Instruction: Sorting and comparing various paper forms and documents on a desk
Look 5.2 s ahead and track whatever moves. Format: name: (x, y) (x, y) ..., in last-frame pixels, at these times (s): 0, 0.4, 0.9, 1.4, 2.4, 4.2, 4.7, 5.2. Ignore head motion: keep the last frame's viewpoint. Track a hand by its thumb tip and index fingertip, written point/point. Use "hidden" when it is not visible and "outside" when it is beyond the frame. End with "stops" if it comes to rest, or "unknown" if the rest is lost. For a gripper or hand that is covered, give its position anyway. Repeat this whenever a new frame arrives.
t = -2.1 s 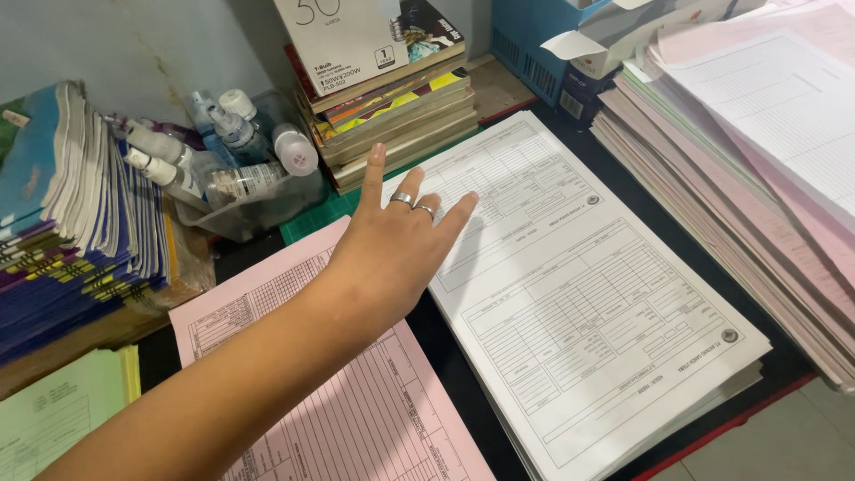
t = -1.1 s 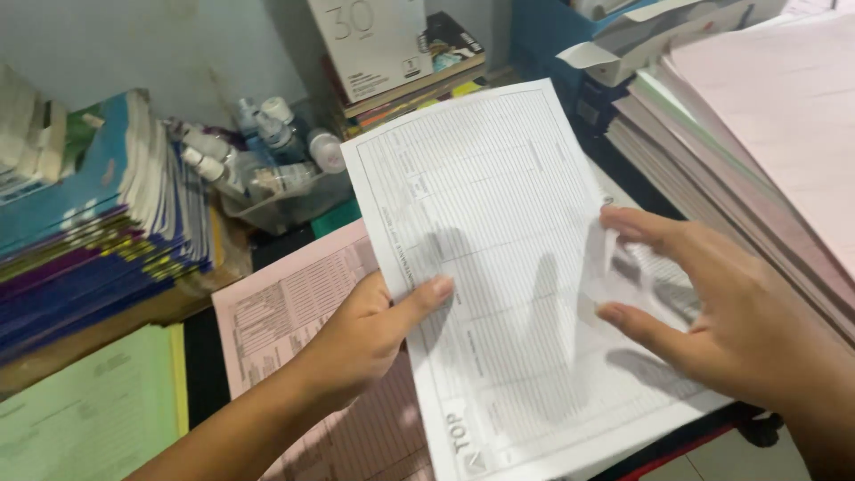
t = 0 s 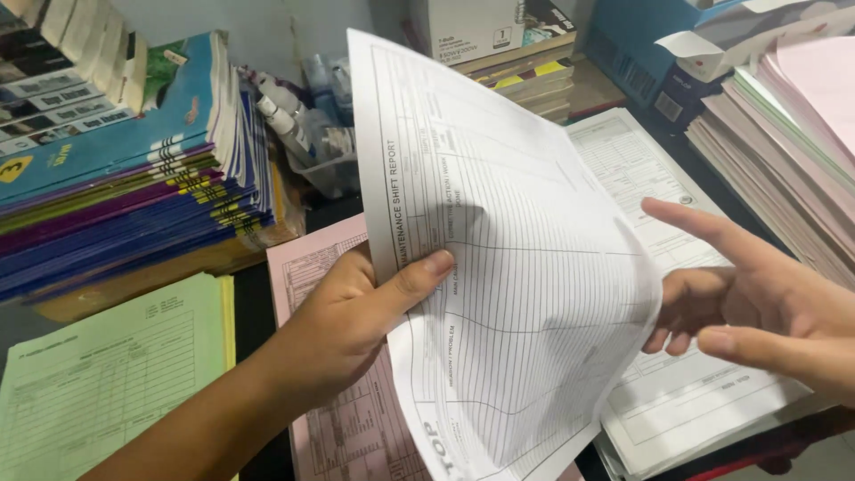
white TOP maintenance shift report form: (501, 261) (593, 261) (630, 267) (639, 262) (643, 269) (644, 281) (636, 269) (636, 269)
pink form with faint print: (822, 87) (822, 87) (822, 87) (822, 87) (822, 87) outside outside outside
left hand: (444, 257)/(486, 241) (492, 257)/(496, 241) (491, 247)/(487, 161) (508, 264)/(531, 142) (533, 248)/(537, 130) (705, 260)/(725, 186) (772, 225)/(751, 174) outside/(815, 105)
right hand: (700, 334)/(646, 203) (740, 295)/(738, 203) (772, 274)/(744, 230) (772, 297)/(804, 219) (736, 456)/(739, 261) outside unknown

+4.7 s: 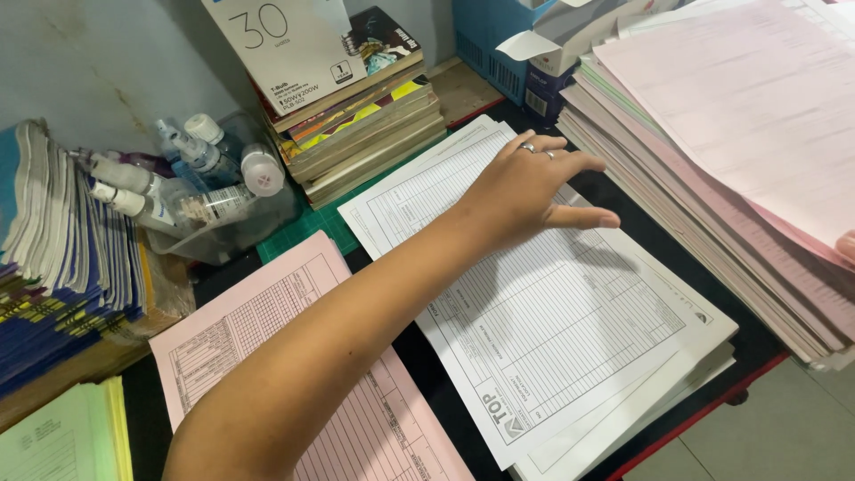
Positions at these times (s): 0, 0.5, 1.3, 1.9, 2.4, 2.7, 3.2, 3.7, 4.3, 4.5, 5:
pink form with faint print: (758, 129) (767, 181) (269, 396) (254, 475) (267, 473) (275, 473) (283, 468) (280, 471) stops
left hand: (615, 223)/(598, 169) (655, 128)/(624, 102) (167, 394)/(205, 351) (162, 458)/(74, 369) (150, 460)/(144, 395) (152, 443)/(128, 433) (165, 431)/(139, 399) (169, 436)/(140, 397) (166, 439)/(140, 399) (172, 434)/(160, 392) (167, 436)/(164, 393)

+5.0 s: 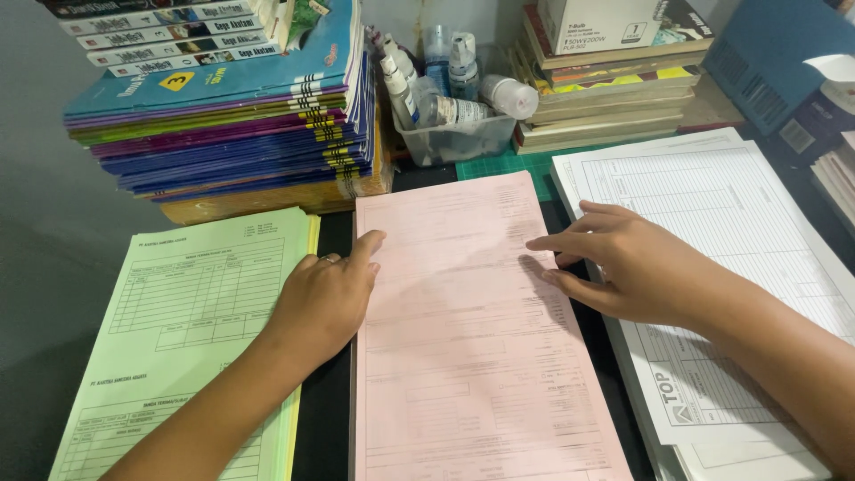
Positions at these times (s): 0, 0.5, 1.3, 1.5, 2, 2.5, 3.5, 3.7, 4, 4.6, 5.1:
left hand: (372, 270)/(377, 238) (378, 275)/(371, 236) (370, 289)/(371, 235) (376, 299)/(380, 241) (375, 295)/(378, 242) (375, 306)/(379, 248) (380, 269)/(345, 206) (386, 282)/(361, 227) (394, 285)/(355, 222) (398, 284)/(352, 229) (398, 285)/(359, 226)
right hand: (549, 279)/(528, 250) (555, 280)/(535, 233) (553, 287)/(527, 242) (553, 301)/(519, 259) (554, 293)/(524, 260) (549, 302)/(525, 259) (549, 291)/(557, 221) (542, 312)/(546, 240) (543, 318)/(542, 237) (538, 329)/(541, 245) (538, 340)/(535, 241)

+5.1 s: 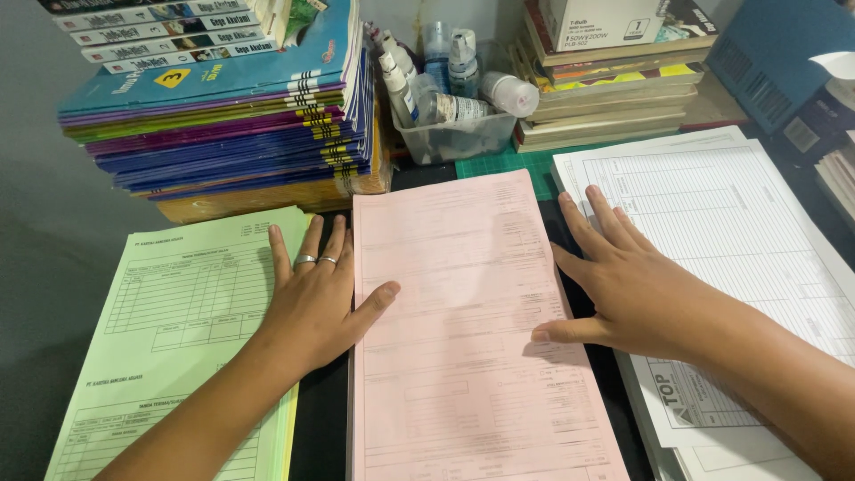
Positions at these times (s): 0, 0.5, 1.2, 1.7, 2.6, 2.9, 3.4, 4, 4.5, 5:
left hand: (397, 285)/(358, 226) (391, 276)/(350, 248) (397, 289)/(343, 303) (352, 248)/(330, 256) (346, 263)/(348, 237) (327, 267)/(341, 233) (343, 265)/(359, 241) (373, 263)/(360, 245) (370, 256)/(357, 208) (369, 256)/(357, 209)
right hand: (539, 341)/(536, 241) (538, 327)/(562, 263) (539, 339)/(568, 311) (545, 330)/(593, 311) (550, 343)/(575, 307) (549, 327)/(580, 267) (549, 324)/(550, 264) (542, 331)/(546, 250) (568, 314)/(525, 214) (554, 311)/(526, 214)

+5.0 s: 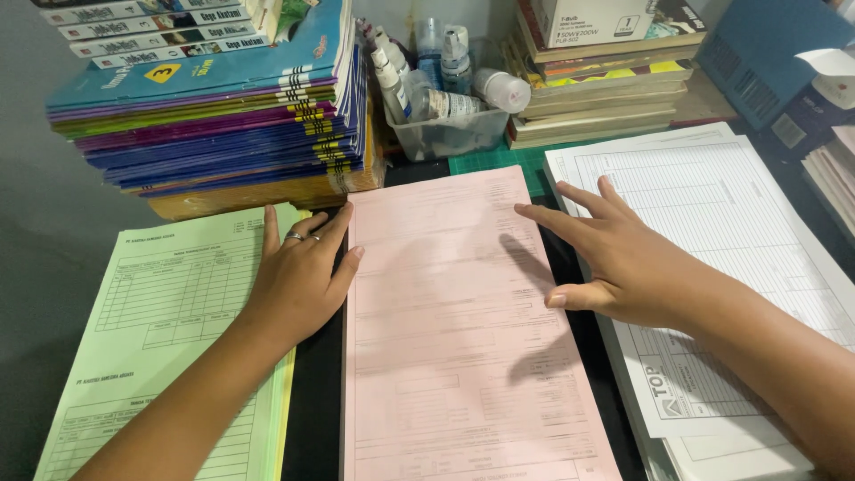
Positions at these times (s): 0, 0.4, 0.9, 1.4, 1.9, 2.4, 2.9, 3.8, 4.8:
white grid timesheet form: hidden hidden hidden hidden hidden outside outside outside (462, 312)
left hand: (361, 252)/(349, 204) (362, 252)/(351, 205) (363, 253)/(353, 205) (381, 277)/(368, 214) (364, 334)/(346, 259) unknown
right hand: (544, 304)/(517, 209) (543, 307)/(514, 218) (539, 309)/(513, 223) (544, 343)/(519, 247) (620, 363)/(599, 239) outside outside outside (553, 206)/(546, 135)

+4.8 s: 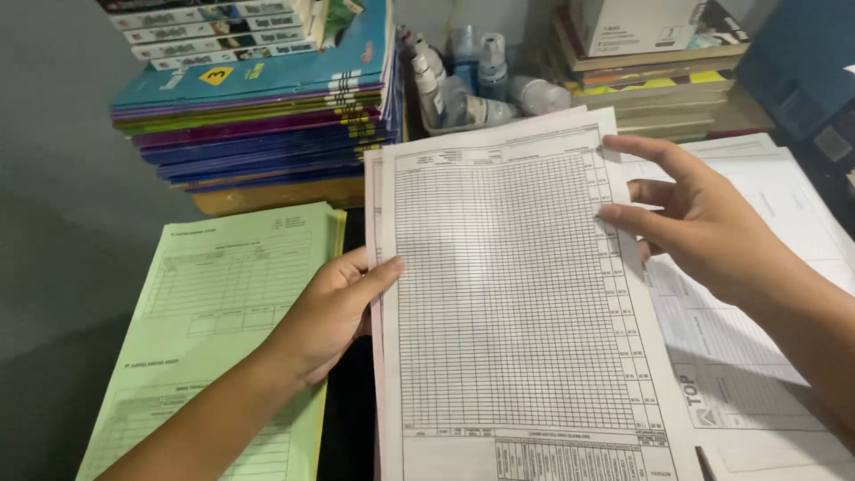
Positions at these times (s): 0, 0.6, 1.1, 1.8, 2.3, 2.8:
white grid timesheet form: (514, 314) (512, 328) (525, 333) (519, 333) (529, 338) (553, 282)
pink form with dark print: (374, 294) (395, 331) (399, 335) (402, 339) (429, 372) (429, 372)
left hand: (401, 263)/(426, 263) (406, 272)/(369, 195) (388, 264)/(386, 240) (401, 277)/(389, 243) (423, 287)/(388, 189) (505, 109)/(503, 132)
right hand: (608, 213)/(601, 144) (580, 246)/(571, 226) (576, 261)/(565, 226) (581, 249)/(575, 227) (611, 244)/(604, 232) (645, 301)/(638, 199)

